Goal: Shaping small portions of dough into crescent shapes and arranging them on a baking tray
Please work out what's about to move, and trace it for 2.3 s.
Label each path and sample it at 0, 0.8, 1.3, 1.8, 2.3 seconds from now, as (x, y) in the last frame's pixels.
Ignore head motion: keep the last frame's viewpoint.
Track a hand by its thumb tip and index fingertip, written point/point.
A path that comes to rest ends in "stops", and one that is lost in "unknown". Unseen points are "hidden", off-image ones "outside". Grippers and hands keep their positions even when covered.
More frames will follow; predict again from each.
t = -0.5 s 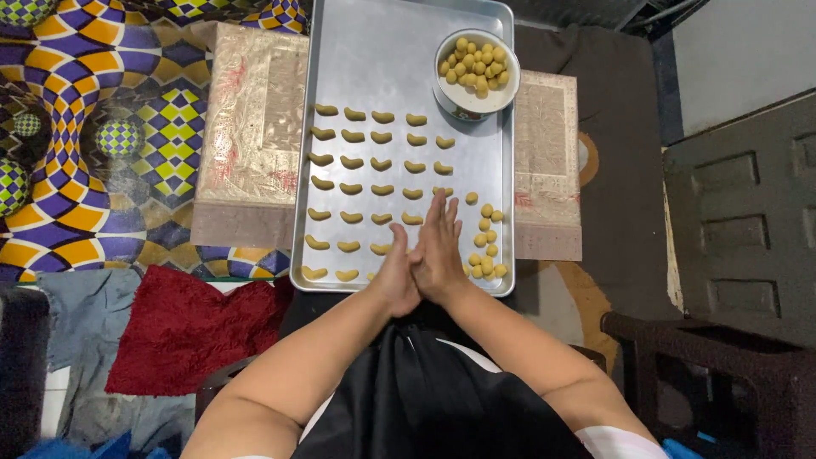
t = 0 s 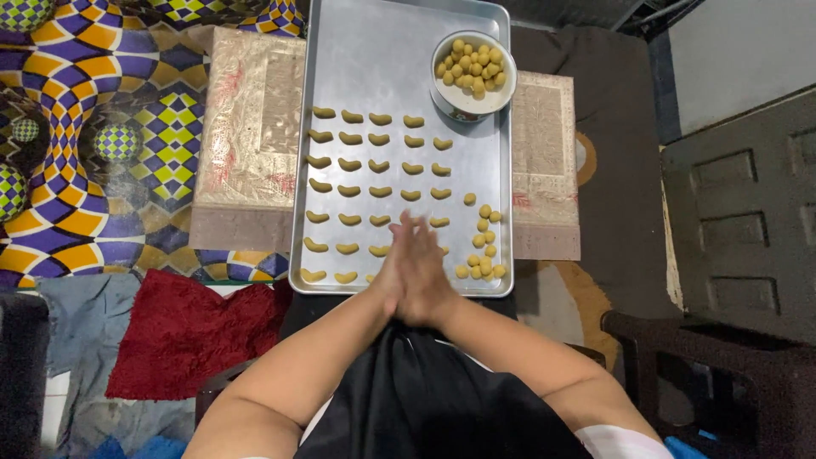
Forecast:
left hand: (378, 217)/(424, 232) (383, 212)/(424, 220) (364, 216)/(420, 225) (367, 212)/(435, 213) (380, 224)/(442, 235)
right hand: (380, 322)/(408, 223) (380, 311)/(403, 229) (392, 326)/(406, 241) (408, 269)/(432, 210) (395, 262)/(427, 206)

